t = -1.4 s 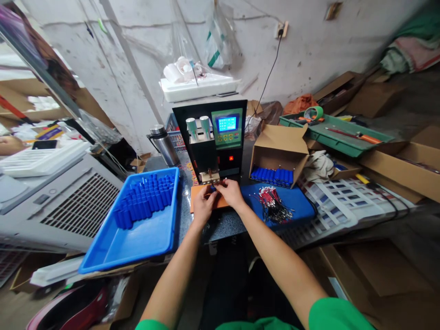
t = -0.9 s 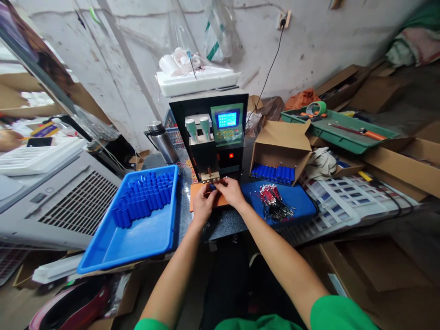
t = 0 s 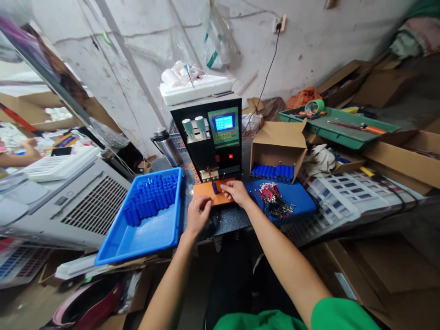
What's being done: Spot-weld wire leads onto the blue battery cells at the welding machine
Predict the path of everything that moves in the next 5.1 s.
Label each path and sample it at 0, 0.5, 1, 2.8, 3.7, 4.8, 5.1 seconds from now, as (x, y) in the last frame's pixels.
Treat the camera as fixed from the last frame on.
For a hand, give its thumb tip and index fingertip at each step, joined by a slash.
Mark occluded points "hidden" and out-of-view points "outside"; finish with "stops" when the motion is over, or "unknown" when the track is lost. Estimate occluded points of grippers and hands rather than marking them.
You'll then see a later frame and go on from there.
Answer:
blue battery cell: (214, 188) (215, 187) (214, 185) (213, 187) (213, 187) (269, 165) (271, 165)
left hand: (211, 200)/(212, 198) (216, 197)/(217, 200) (218, 200)/(220, 188) (216, 189)/(217, 185) (216, 190)/(217, 185) (220, 189)/(218, 187) (220, 189)/(218, 188)
right hand: (220, 185)/(224, 191) (216, 194)/(218, 193) (222, 185)/(224, 189) (215, 181)/(215, 184) (215, 182)/(217, 185) (267, 167)/(267, 160) (272, 170)/(270, 165)

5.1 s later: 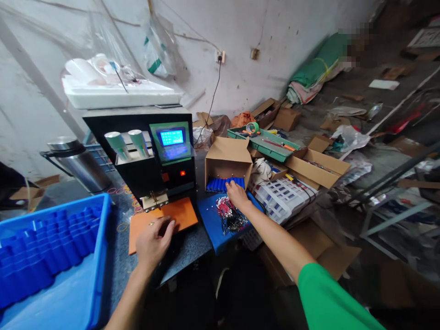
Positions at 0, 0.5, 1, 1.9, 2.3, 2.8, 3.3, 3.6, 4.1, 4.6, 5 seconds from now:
thin wire lead: hidden hidden hidden (180, 240) (178, 244) (182, 243) (180, 245) (184, 247) (169, 253) (170, 239) (171, 237)
left hand: (173, 222)/(171, 220) (174, 223)/(173, 221) (174, 223)/(173, 220) (175, 246)/(181, 240) (172, 253)/(175, 244) (175, 251)/(180, 245) (171, 252)/(175, 246) (180, 253)/(185, 248) (174, 254)/(176, 259) (60, 291)/(45, 277) (47, 295)/(44, 284)
right hand: (229, 189)/(226, 183) (230, 188)/(227, 182) (215, 211)/(212, 210) (178, 229)/(182, 227) (177, 235)/(180, 233) (181, 234)/(184, 234) (183, 236)/(185, 238) (184, 235)/(186, 236) (173, 253)/(175, 252) (167, 240)/(172, 239) (169, 238)/(172, 238)

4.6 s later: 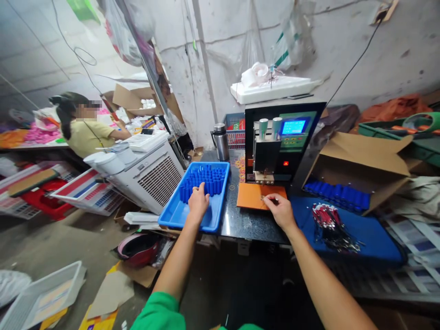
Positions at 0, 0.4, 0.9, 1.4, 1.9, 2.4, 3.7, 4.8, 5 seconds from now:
blue battery cell: hidden (199, 187) (255, 184) (262, 183) (262, 183) (261, 184) (264, 185) (264, 184) (268, 189)
thin wire lead: (265, 198) (266, 197) (275, 191) (271, 184) (267, 181) (266, 181) (267, 189) (271, 190) (276, 190)
left hand: (208, 193)/(204, 183) (204, 192)/(203, 187) (262, 187)/(258, 180) (267, 188)/(266, 185) (266, 187)/(266, 184) (265, 188)/(265, 183) (261, 188)/(260, 185) (264, 189)/(262, 181) (269, 191)/(268, 187)
right hand: (264, 197)/(265, 199) (265, 197)/(266, 199) (278, 188)/(278, 190) (274, 183)/(274, 185) (267, 179)/(266, 182) (267, 180)/(266, 182) (268, 185)/(271, 191) (274, 189)/(274, 191) (277, 189)/(277, 192)

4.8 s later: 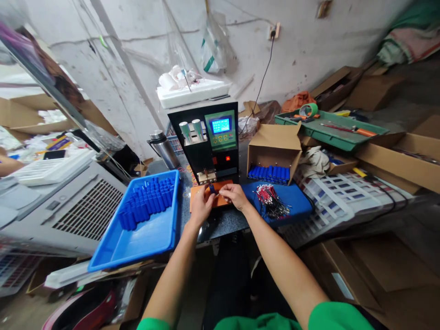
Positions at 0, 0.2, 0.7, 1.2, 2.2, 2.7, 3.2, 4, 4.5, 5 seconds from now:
blue battery cell: (212, 189) (216, 193) (207, 193) (209, 190) (210, 190) (210, 189) (209, 191) (208, 191) (217, 190) (264, 167)
thin wire lead: (218, 193) (221, 192) (218, 193) (217, 189) (213, 185) hidden hidden (212, 186) hidden hidden
right hand: (219, 191)/(221, 194) (222, 191)/(223, 193) (218, 193)/(220, 195) (220, 187)/(222, 191) (212, 184)/(213, 188) unknown

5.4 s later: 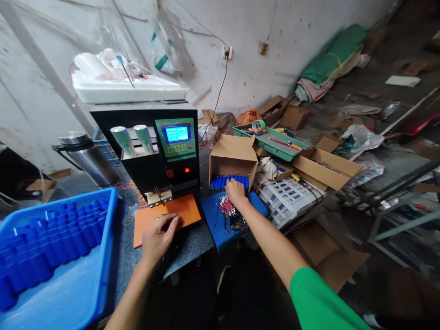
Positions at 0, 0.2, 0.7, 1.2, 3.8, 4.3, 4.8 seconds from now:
blue battery cell: hidden hidden hidden hidden hidden outside (162, 218)
thin wire lead: hidden hidden hidden (221, 204) hidden (172, 236) (183, 215)
left hand: (177, 219)/(177, 217) (178, 218)/(178, 217) (178, 219)/(178, 217) (177, 219)/(179, 217) outside/(20, 324) (9, 315)/(9, 299) (168, 218)/(166, 214)
right hand: (227, 185)/(228, 182) (228, 185)/(229, 183) (221, 204)/(219, 204) (216, 198)/(218, 201) unknown

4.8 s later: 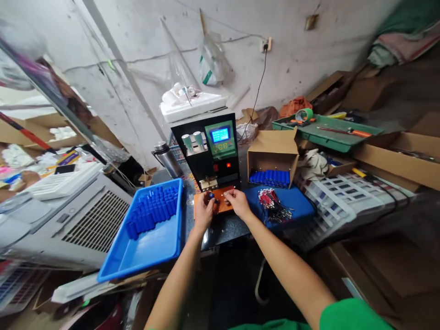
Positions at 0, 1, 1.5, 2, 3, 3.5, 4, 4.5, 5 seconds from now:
thin wire lead: (225, 195) (217, 190) (216, 191) (217, 191) (221, 195) (219, 201) (219, 200) (223, 194) (221, 194)
left hand: (214, 197)/(213, 194) (217, 198)/(217, 191) (217, 198)/(217, 190) (217, 198)/(217, 191) (211, 200)/(211, 197) (217, 203)/(219, 207) (215, 204)/(216, 202) (221, 204)/(219, 194) (219, 196)/(219, 195)
right hand: (223, 192)/(226, 196) (215, 189)/(215, 192) (214, 189)/(214, 192) (215, 190)/(215, 192) (223, 192)/(226, 198) (220, 195)/(224, 200) (221, 195)/(224, 199) (224, 190)/(226, 195) (224, 191)/(226, 196)

